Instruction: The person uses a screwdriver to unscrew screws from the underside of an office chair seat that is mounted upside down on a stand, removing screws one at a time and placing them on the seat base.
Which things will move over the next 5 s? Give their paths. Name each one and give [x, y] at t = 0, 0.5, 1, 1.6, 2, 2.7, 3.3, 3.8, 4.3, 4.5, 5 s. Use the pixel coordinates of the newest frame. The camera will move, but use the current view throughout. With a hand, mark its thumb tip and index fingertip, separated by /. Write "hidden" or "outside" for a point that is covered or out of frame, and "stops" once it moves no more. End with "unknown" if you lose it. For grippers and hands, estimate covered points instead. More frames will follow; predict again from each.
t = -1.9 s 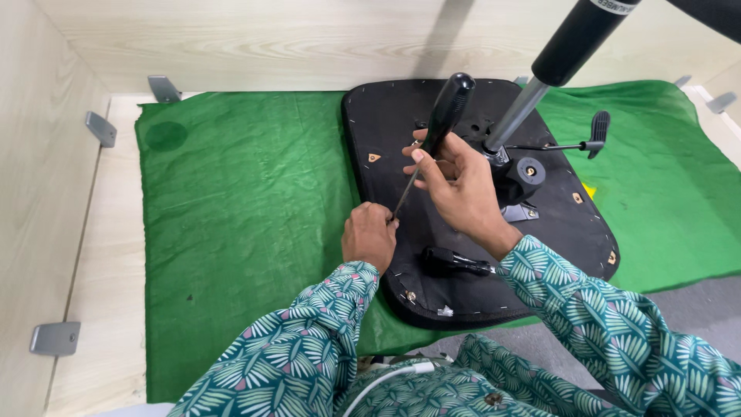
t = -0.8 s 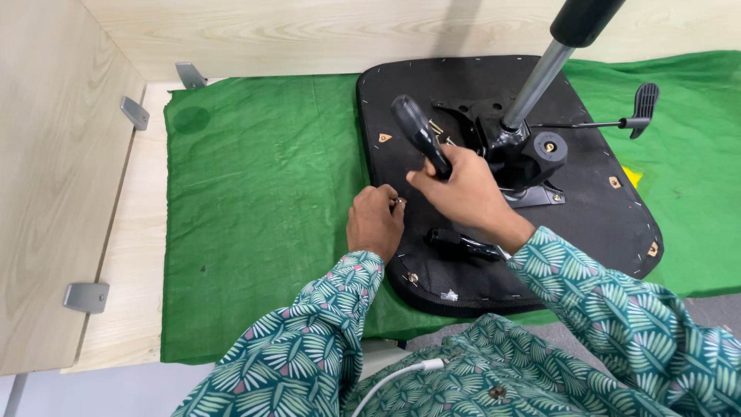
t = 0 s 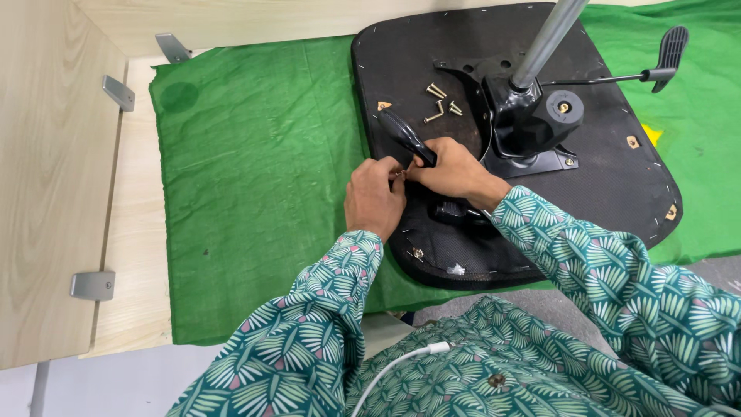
black-handled screwdriver: [424, 153] [431, 153] [431, 151] [430, 129] [451, 156] [463, 180] [454, 185] [438, 193] stops
black-handled screwdriver: [475, 219] [475, 219] [475, 219] [475, 219] [475, 219] [446, 198] [418, 172] [487, 77] [430, 110] stops
left hand: [401, 176]/[398, 174] [405, 176]/[397, 176] [403, 177]/[397, 178] [401, 175]/[397, 172] [454, 216]/[434, 190] [420, 182]/[405, 183] [392, 143]/[382, 179] [395, 182]/[391, 169] [398, 180]/[393, 175] stops
right hand: [412, 174]/[426, 174] [416, 183]/[432, 173] [414, 177]/[430, 172] [419, 130]/[419, 148] [440, 171]/[443, 154] [474, 199]/[465, 177] [418, 193]/[412, 185] [468, 80]/[467, 84] [414, 125]/[418, 114] [409, 131]/[413, 122] [411, 132]/[415, 123]

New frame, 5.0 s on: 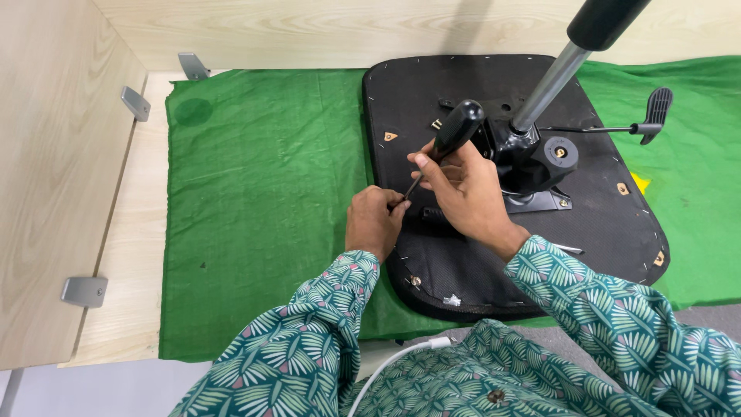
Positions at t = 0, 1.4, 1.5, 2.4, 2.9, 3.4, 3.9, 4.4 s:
black-handled screwdriver: [441, 147] [427, 153] [427, 154] [430, 147] [425, 178] [426, 180] [433, 161] [443, 121]
right hand: [422, 161]/[426, 152] [405, 173]/[420, 153] [407, 176]/[418, 154] [411, 169]/[438, 171] [413, 197]/[429, 198] [414, 206]/[435, 200] [427, 155]/[420, 172] [428, 130]/[427, 130]

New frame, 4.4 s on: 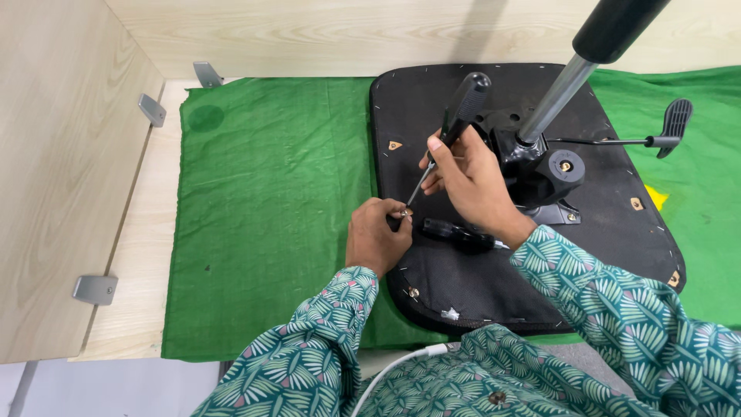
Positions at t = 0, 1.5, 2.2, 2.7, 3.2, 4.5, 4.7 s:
black-handled screwdriver: [448, 134] [450, 153] [430, 194] [433, 169] [442, 135] [430, 167] [431, 160]
right hand: [434, 143]/[432, 142] [432, 160]/[436, 154] [424, 213]/[425, 210] [421, 169]/[423, 185] [421, 141]/[427, 143] [408, 182]/[422, 165] [410, 178]/[422, 156]

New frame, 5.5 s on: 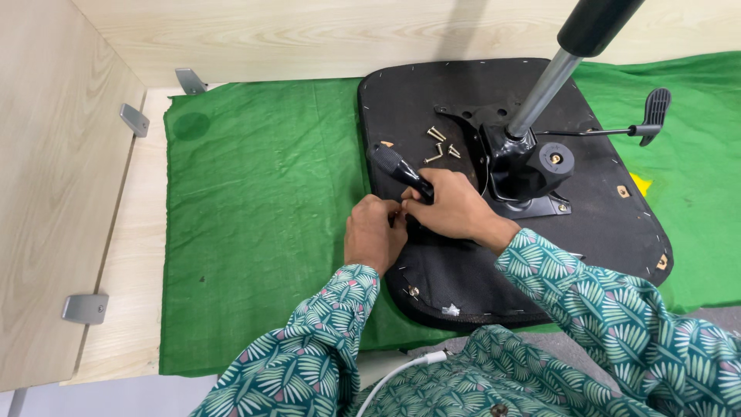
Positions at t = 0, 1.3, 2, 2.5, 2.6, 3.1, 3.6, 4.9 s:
black-handled screwdriver: [421, 188] [430, 142] [423, 160] [416, 166] [417, 166] [431, 166] [422, 190] [437, 127]
right hand: [408, 204]/[419, 203] [411, 152]/[422, 144] [406, 175]/[411, 154] [398, 183]/[413, 159] [396, 182]/[414, 159] [411, 182]/[428, 182] [412, 210]/[417, 204] [418, 135]/[426, 126]

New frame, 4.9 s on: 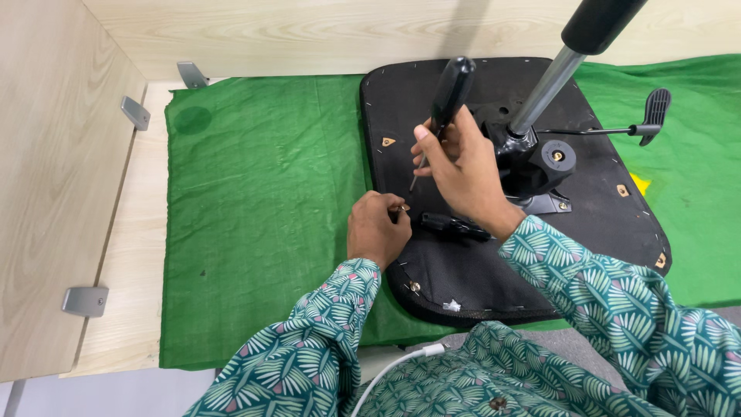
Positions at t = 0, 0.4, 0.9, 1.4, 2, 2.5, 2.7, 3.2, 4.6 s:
black-handled screwdriver: [439, 123] [432, 148] [421, 160] [438, 142] [426, 185] [442, 119] [439, 126] [432, 147] [424, 159]
right hand: [419, 130]/[427, 122] [417, 159]/[418, 151] [400, 175]/[416, 162] [417, 155]/[418, 147] [413, 200]/[421, 197] [428, 127]/[430, 126] [426, 132]/[427, 132] [418, 165]/[420, 152] [398, 171]/[415, 160]

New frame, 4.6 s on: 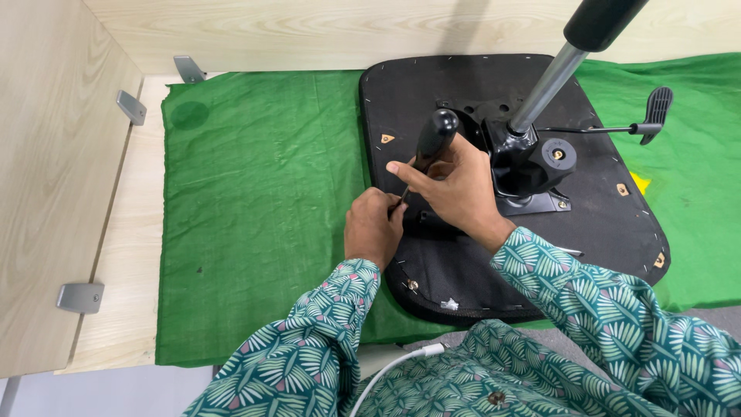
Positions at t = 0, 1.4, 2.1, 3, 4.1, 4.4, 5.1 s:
black-handled screwdriver: [449, 227] [449, 227] [449, 227] [449, 227] [449, 227] [449, 227] [446, 256]
black-handled screwdriver: [424, 158] [422, 153] [418, 155] [412, 153] [453, 120] [454, 142] [459, 212]
left hand: [404, 204]/[397, 201] [401, 212]/[397, 205] [399, 214]/[397, 206] [403, 207]/[397, 204] [387, 211]/[391, 201] [409, 222]/[404, 201] [426, 252]/[422, 228]
right hand: [397, 170]/[415, 159] [404, 169]/[416, 163] [405, 178]/[404, 162] [398, 174]/[405, 160] [434, 131]/[430, 124] [449, 160]/[446, 149] [469, 227]/[463, 206]

